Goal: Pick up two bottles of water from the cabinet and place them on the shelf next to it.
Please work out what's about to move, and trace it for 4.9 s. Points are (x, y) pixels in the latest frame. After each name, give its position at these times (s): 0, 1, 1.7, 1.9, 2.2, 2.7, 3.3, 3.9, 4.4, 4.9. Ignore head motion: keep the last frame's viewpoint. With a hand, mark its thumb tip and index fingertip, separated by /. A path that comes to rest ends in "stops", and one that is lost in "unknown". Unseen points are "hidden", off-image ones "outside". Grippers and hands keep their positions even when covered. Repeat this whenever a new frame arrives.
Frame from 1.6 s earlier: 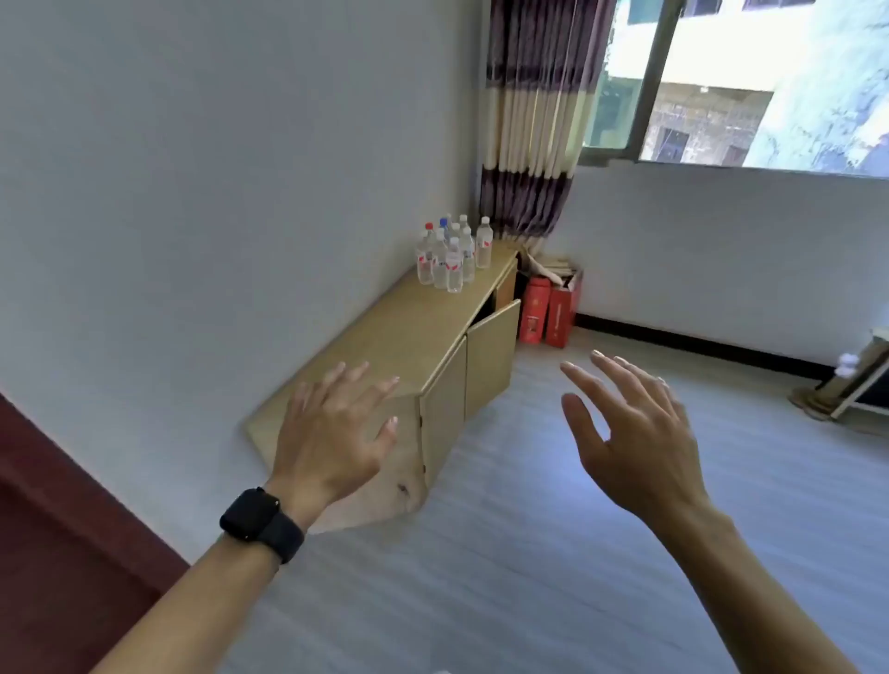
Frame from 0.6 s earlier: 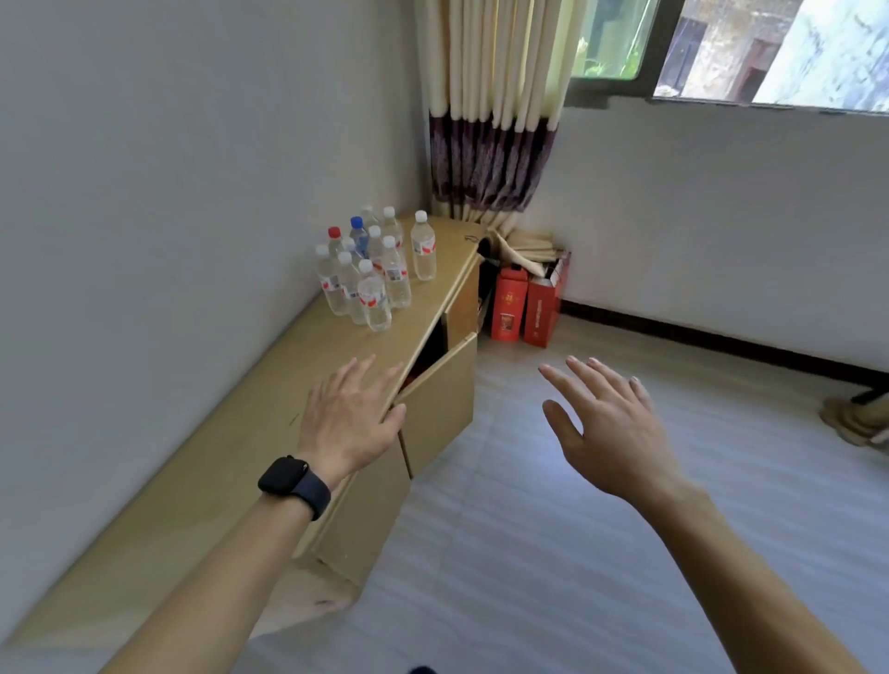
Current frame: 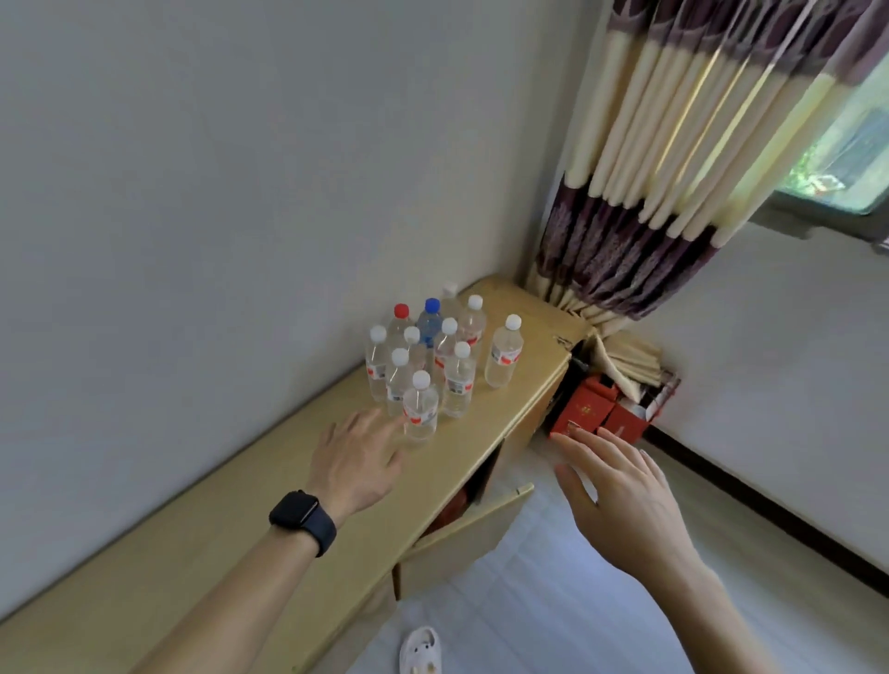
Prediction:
clear water bottle with white cap and red label: (421, 407) (419, 403) (415, 419) (418, 434) (535, 533) outside hidden hidden hidden hidden
clear water bottle with white cap and red label: (458, 379) (454, 379) (474, 409) (497, 451) (583, 579) outside hidden hidden hidden hidden
left hand: (400, 450)/(405, 415) (434, 377)/(422, 370) (432, 402)/(413, 391) (429, 434)/(412, 419) (502, 454)/(497, 436) outside unknown
right hand: (564, 466)/(555, 439) (454, 354)/(451, 348) (493, 409)/(503, 403) (521, 453)/(530, 448) (615, 544)/(628, 549) outside unknown

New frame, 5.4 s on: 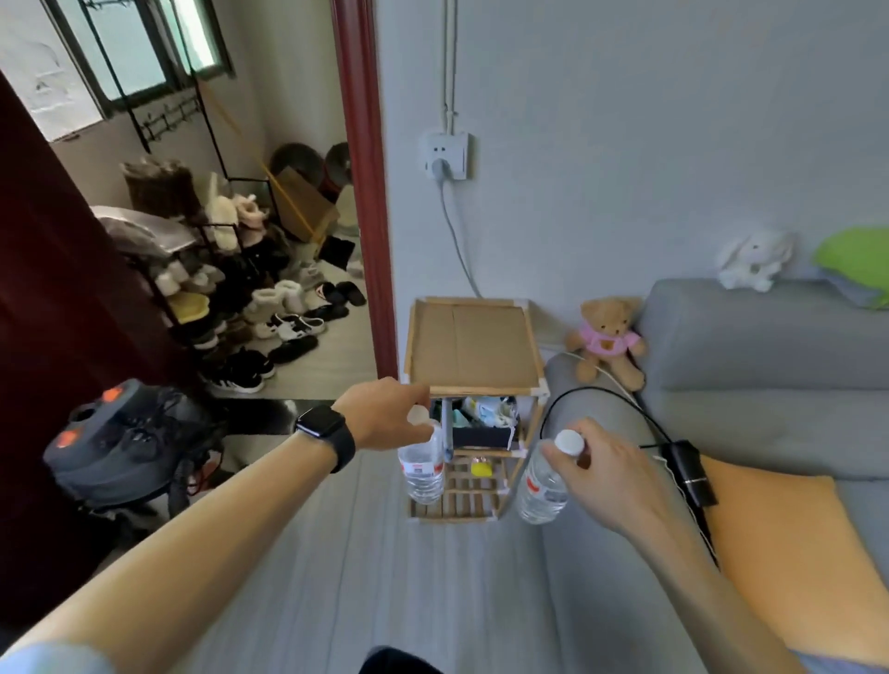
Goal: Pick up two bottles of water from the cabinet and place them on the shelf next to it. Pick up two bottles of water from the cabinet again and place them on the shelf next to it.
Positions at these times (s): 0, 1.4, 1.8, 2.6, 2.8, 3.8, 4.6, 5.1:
clear water bottle with white cap and red label: (422, 459) (487, 293) (481, 291) (490, 294) stops
clear water bottle with white cap and red label: (547, 479) (511, 293) (516, 298) stops
left hand: (432, 425)/(423, 408) (498, 252)/(496, 250) (498, 248)/(480, 250) (510, 251)/(498, 251) (513, 258)/(501, 255) (506, 267)/(501, 256) (506, 266)/(496, 253) (478, 332)/(465, 313)
right hand: (548, 442)/(570, 449) (514, 255)/(515, 253) (515, 253)/(529, 259) (517, 253)/(528, 257) (518, 254)/(525, 255) (520, 266)/(525, 257) (519, 267)/(528, 257) (527, 328)/(528, 328)

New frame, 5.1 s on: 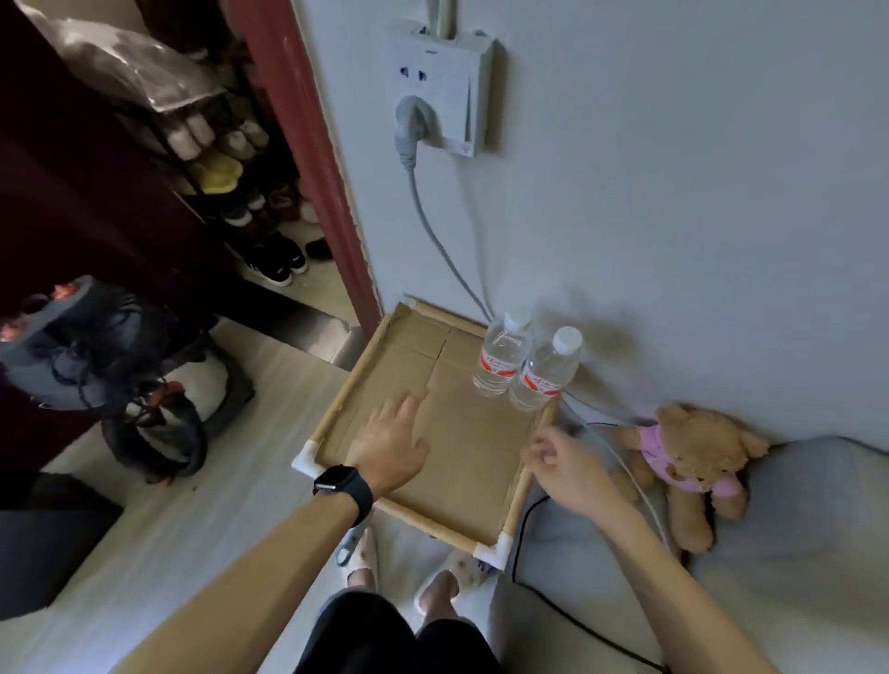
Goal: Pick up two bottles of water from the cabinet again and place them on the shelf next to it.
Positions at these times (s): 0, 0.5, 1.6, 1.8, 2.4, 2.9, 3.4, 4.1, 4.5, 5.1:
left hand: (424, 437)/(425, 388) (121, 643)/(130, 620) unknown
right hand: (520, 451)/(526, 444) (204, 581)/(188, 546) unknown

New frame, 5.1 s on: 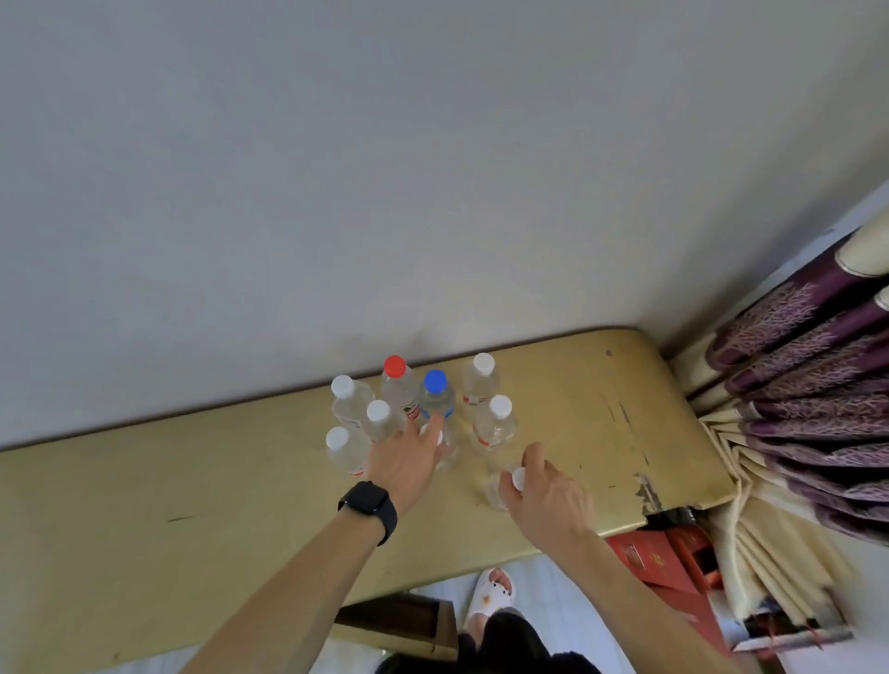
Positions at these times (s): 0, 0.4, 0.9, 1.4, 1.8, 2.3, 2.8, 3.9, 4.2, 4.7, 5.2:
clear water bottle with white cap and red label: (444, 446) (404, 505) (387, 515) (392, 517) (437, 621) outside hidden hidden hidden hidden hidden
clear water bottle with white cap and red label: (507, 485) (464, 518) (440, 532) (439, 544) outside hidden hidden hidden hidden hidden hidden
left hand: (443, 438)/(434, 418) (390, 506)/(392, 483) (372, 529)/(369, 505) (380, 533)/(377, 492) (451, 673)/(458, 637) unknown
right hand: (505, 469)/(528, 463) (455, 514)/(473, 506) (410, 535)/(442, 517) (418, 550)/(446, 527) outside unknown

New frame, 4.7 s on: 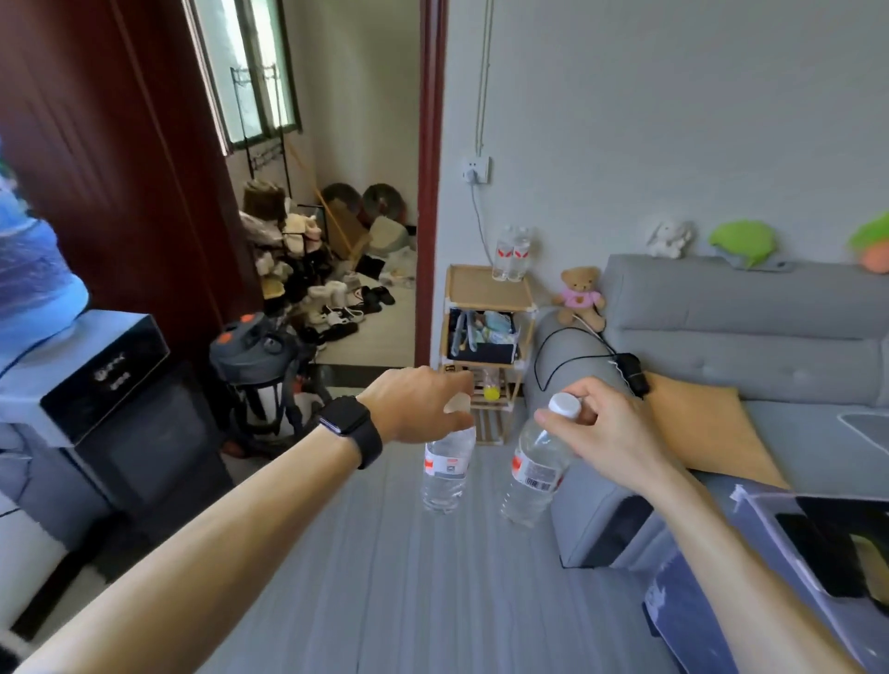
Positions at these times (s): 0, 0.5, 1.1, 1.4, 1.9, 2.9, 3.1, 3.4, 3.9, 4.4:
clear water bottle with white cap and red label: (447, 459) (470, 342) (473, 277) (465, 261) (465, 250) (468, 246) stops
clear water bottle with white cap and red label: (539, 463) (550, 342) (527, 278) (508, 260) (496, 246) (484, 250) stops
left hand: (473, 411)/(467, 389) (486, 304)/(481, 297) (482, 247)/(476, 246) (475, 236)/(471, 235) (473, 230)/(469, 229) (473, 230)/(463, 227) (474, 227)/(463, 223) (473, 231)/(468, 228) (476, 228)/(468, 227) (478, 224)/(471, 226)
right hand: (537, 413)/(555, 402) (545, 304)/(556, 303) (524, 255)/(533, 252) (507, 237)/(515, 238) (493, 226)/(498, 226) stops

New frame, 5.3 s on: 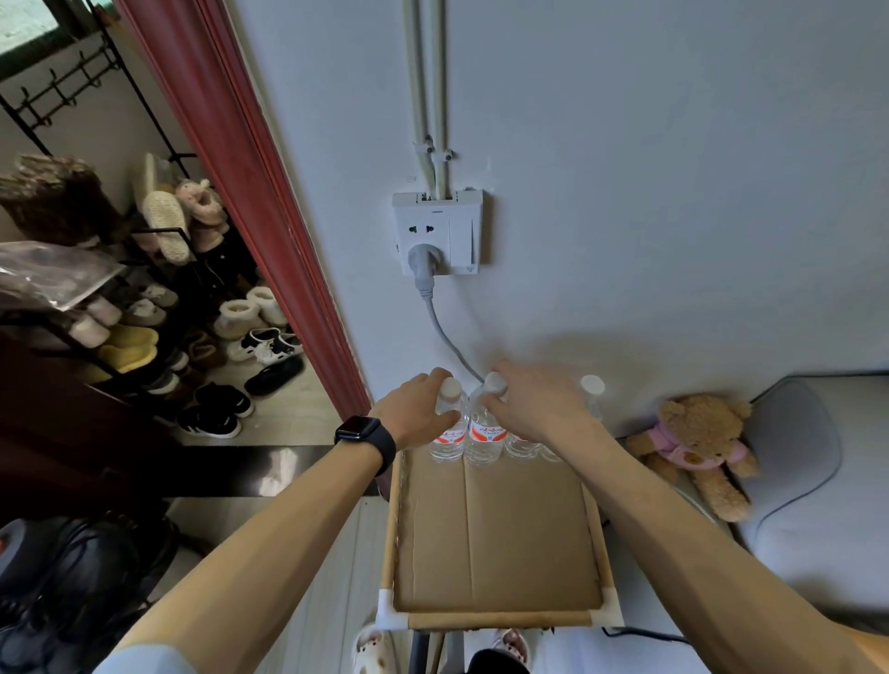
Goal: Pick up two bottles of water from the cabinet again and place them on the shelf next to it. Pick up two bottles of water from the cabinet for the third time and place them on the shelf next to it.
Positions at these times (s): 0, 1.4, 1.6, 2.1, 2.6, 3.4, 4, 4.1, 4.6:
left hand: (458, 409)/(450, 380) (458, 405)/(447, 383) (455, 404)/(446, 380) (452, 414)/(440, 372) (406, 532)/(386, 504) unknown
right hand: (490, 388)/(503, 381) (489, 388)/(495, 371) (488, 394)/(494, 367) (496, 394)/(499, 361) (514, 525)/(505, 512) unknown

